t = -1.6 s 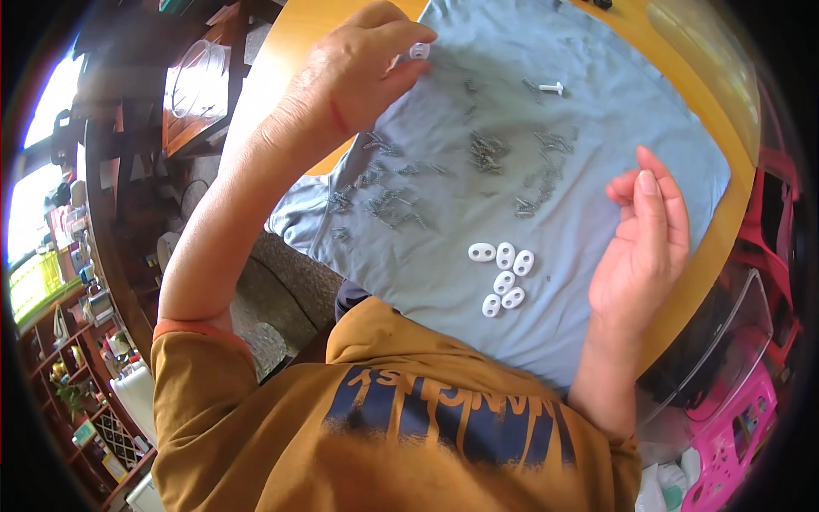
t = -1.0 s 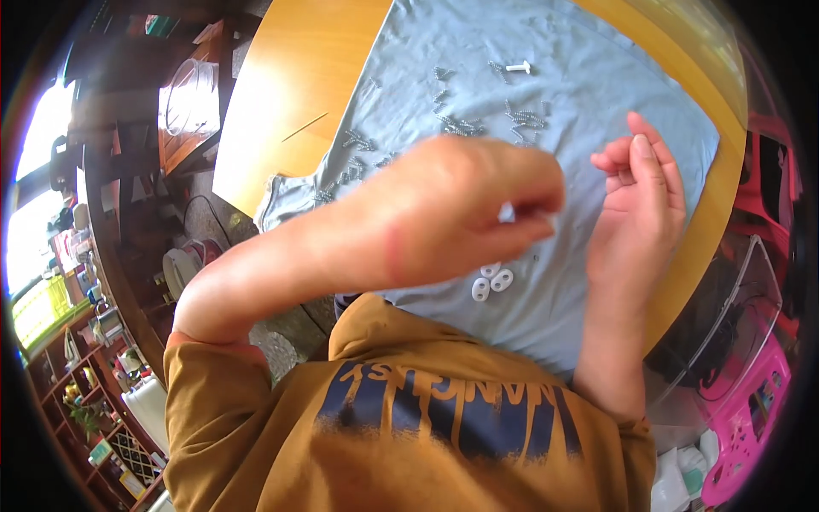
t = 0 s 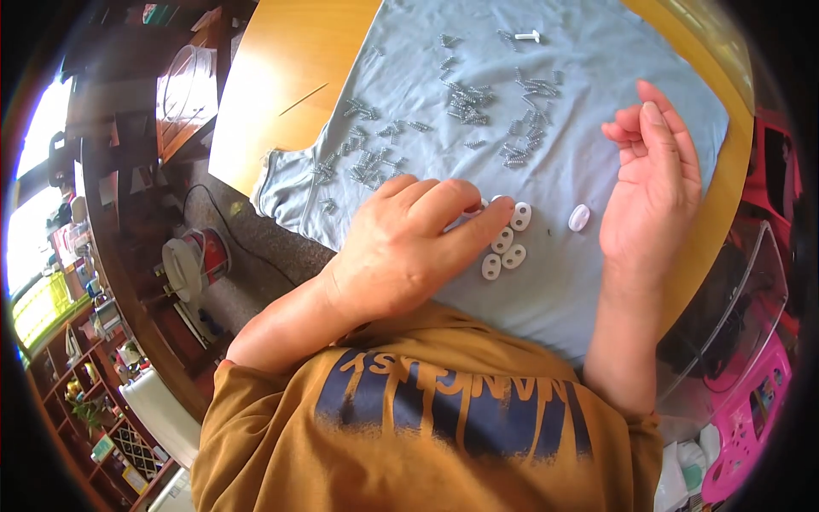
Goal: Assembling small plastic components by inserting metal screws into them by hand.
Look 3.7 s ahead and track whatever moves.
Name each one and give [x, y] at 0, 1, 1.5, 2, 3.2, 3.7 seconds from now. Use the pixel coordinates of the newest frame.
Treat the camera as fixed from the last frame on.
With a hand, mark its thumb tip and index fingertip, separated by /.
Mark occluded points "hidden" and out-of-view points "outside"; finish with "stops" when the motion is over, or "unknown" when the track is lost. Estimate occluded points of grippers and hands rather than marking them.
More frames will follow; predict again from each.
left hand: [456, 235]/[500, 210] [479, 250]/[522, 225] [467, 269]/[524, 251] [516, 264]/[572, 236] [432, 257]/[440, 245] [427, 288]/[430, 278]
right hand: [655, 111]/[641, 88] [652, 110]/[633, 84] [652, 110]/[633, 83] [652, 108]/[636, 85] [629, 86]/[616, 67] [602, 237]/[608, 213]

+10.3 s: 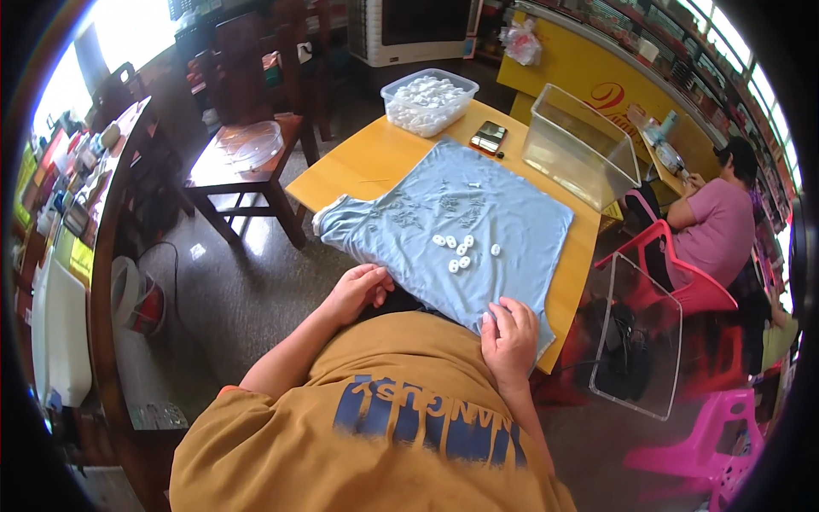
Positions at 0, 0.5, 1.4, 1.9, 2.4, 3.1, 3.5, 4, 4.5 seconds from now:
left hand: [382, 269]/[388, 280] [382, 268]/[387, 280] [385, 272]/[390, 283] [420, 255]/[419, 215] [432, 236]/[426, 195] [341, 231]/[323, 201] [369, 247]/[358, 215] [368, 246]/[358, 215] [376, 248]/[367, 214]

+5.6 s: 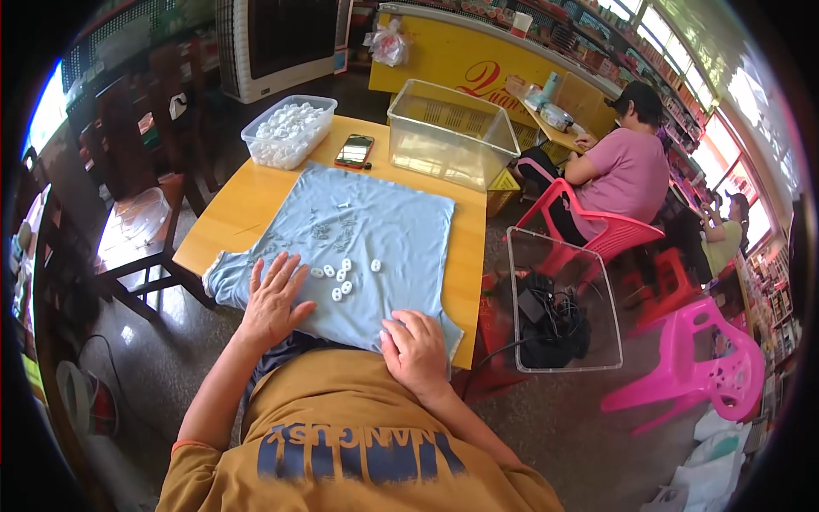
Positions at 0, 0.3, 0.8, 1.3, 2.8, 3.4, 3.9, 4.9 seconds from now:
left hand: [309, 306]/[300, 270] [314, 295]/[302, 258] [301, 288]/[283, 258] unknown

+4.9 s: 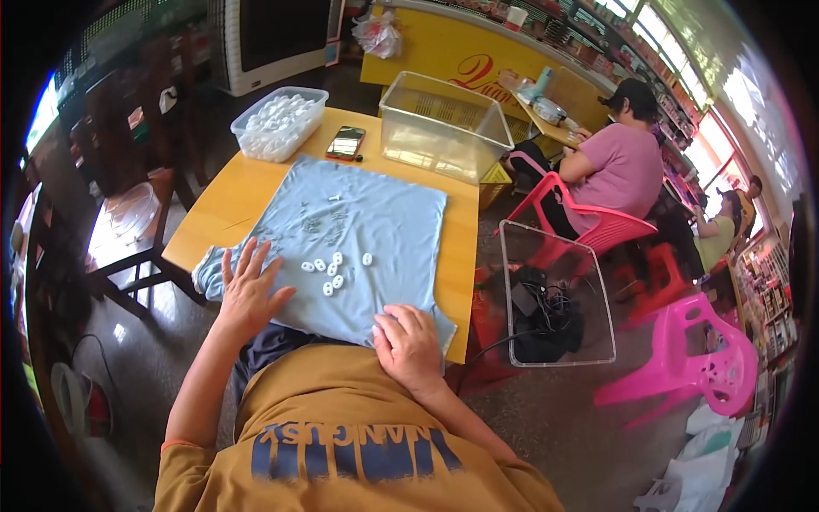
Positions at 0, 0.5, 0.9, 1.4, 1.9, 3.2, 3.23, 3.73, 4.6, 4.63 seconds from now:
left hand: [292, 291]/[276, 262] [292, 289]/[276, 262] [305, 286]/[292, 272] [286, 303]/[279, 295] [288, 308]/[283, 296] [296, 306]/[293, 288] [299, 306]/[296, 288] [321, 307]/[317, 287] [337, 296]/[335, 276] [336, 294]/[334, 275]
right hand: [381, 329]/[383, 318] [380, 329]/[383, 319] [379, 330]/[382, 319] [378, 330]/[383, 320] [378, 329]/[382, 318] [417, 280]/[411, 273] [416, 279]/[410, 272] [404, 272]/[397, 270] [404, 273]/[402, 264] [404, 272]/[403, 262]

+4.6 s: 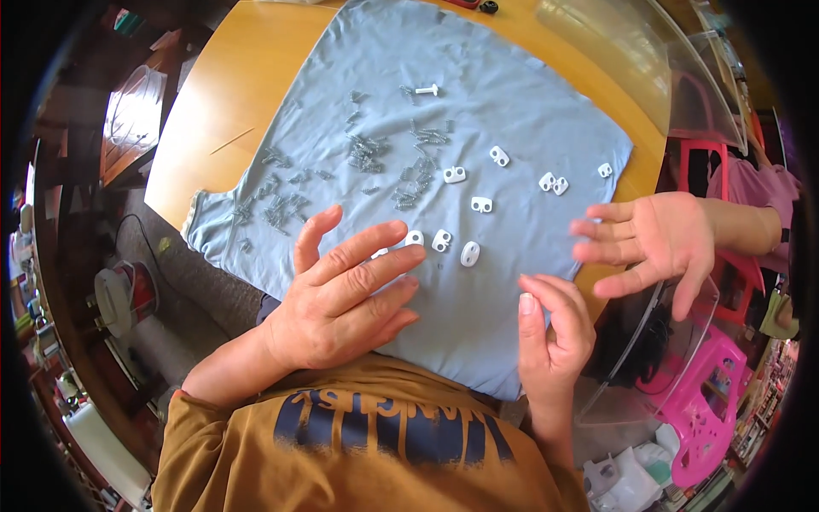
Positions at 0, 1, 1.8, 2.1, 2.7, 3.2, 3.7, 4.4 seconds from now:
small white plastic component: hidden hidden [413, 321] [405, 303] [410, 293] [371, 309] [371, 224] [387, 236]
small metal screw: hidden hidden hidden hidden hidden hidden [427, 164] [415, 231]
left hand: [399, 310]/[400, 288] [421, 261]/[443, 230] [390, 330]/[403, 307] [393, 307]/[399, 288] [393, 305]/[400, 283] [354, 310]/[358, 291] [354, 241]/[371, 234] [374, 252]/[381, 254]
right hand: [521, 298]/[526, 279] [498, 298]/[504, 277] [463, 153]/[465, 134] [437, 118]/[435, 106] [432, 125]/[448, 127] [438, 118]/[449, 120] [432, 161]/[442, 128] [420, 235]/[438, 176]

